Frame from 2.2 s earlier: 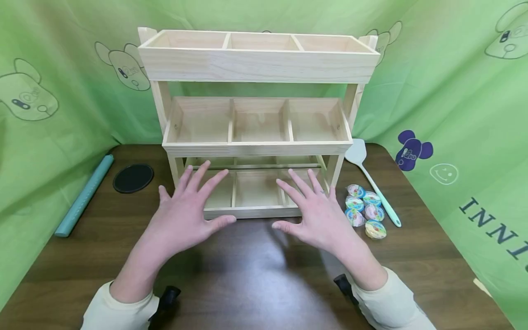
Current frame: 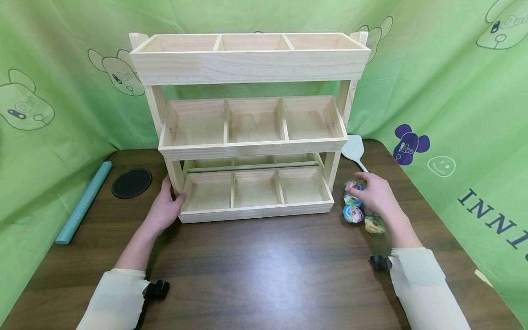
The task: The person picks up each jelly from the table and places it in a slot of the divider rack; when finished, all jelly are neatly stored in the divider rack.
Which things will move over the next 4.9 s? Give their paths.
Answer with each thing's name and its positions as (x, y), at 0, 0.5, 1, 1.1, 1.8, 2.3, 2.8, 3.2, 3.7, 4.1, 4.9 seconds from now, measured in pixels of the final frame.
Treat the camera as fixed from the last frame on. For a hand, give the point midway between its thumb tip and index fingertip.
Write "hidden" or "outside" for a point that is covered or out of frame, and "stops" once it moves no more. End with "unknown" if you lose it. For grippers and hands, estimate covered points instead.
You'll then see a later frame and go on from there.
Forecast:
small jelly cup: (351, 186) (351, 185) (352, 185) (352, 185) (352, 179) (334, 185) (303, 187) (278, 187) (256, 186) (244, 184) (220, 185)
right hand: (356, 182) (358, 184) (357, 183) (357, 183) (354, 178) (335, 184) (303, 190) (280, 190) (255, 188) (242, 186) (215, 186)

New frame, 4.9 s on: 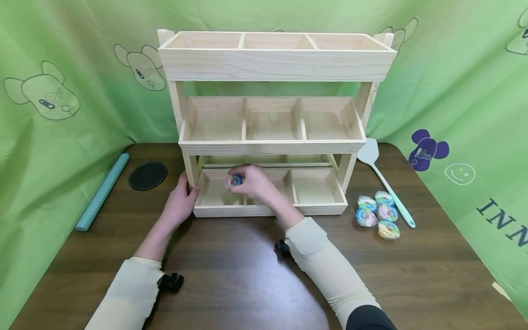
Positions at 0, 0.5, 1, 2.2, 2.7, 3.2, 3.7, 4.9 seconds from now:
small jelly cup: (234, 182) (226, 183) (218, 182) stops
right hand: (230, 183) (222, 184) (216, 187) (219, 179) (242, 178) (266, 184) (293, 187) (359, 189)

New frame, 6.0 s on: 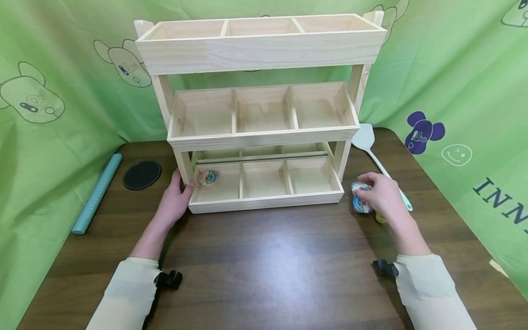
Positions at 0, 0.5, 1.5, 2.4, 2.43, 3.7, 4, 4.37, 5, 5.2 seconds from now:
small jelly cup: (361, 188) (359, 187) (358, 178) (322, 183) (321, 183) (266, 178) (255, 180) (241, 182) (227, 184) (223, 185)
right hand: (362, 186) (360, 184) (360, 175) (323, 184) (322, 184) (265, 179) (254, 182) (239, 184) (223, 186) (220, 188)

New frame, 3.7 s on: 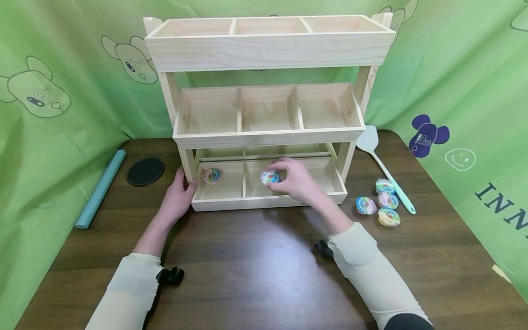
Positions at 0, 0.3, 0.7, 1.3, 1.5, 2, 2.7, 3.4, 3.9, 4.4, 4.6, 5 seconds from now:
small jelly cup: (270, 178) (259, 179) (244, 181) (230, 183) (227, 184) (224, 185) stops
right hand: (269, 178) (257, 181) (242, 183) (227, 184) (223, 186) (221, 188) (220, 190) (222, 181) (244, 183) (286, 181) (305, 179) (333, 172)

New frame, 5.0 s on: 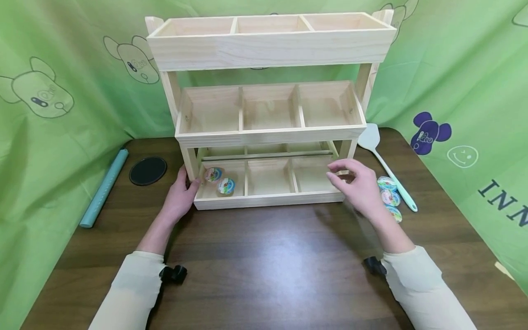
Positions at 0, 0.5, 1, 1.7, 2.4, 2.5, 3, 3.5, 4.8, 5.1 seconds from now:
small jelly cup: (387, 184) (387, 184) (387, 184) (385, 181) (371, 166) (368, 166) (344, 174) (315, 172) (270, 170) (265, 169)
right hand: (334, 170) (369, 165) (386, 170) (390, 180) (374, 165) (370, 165) (346, 174) (315, 174) (269, 172) (263, 169)

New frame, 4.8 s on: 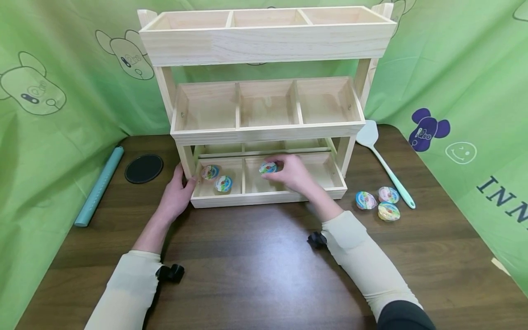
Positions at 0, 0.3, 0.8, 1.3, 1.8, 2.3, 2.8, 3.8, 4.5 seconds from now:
small jelly cup: (268, 168) (263, 167) (257, 167) stops
right hand: (267, 169) (261, 167) (255, 168) (252, 170) (257, 166) (262, 162) (282, 165) (339, 168) (375, 172)

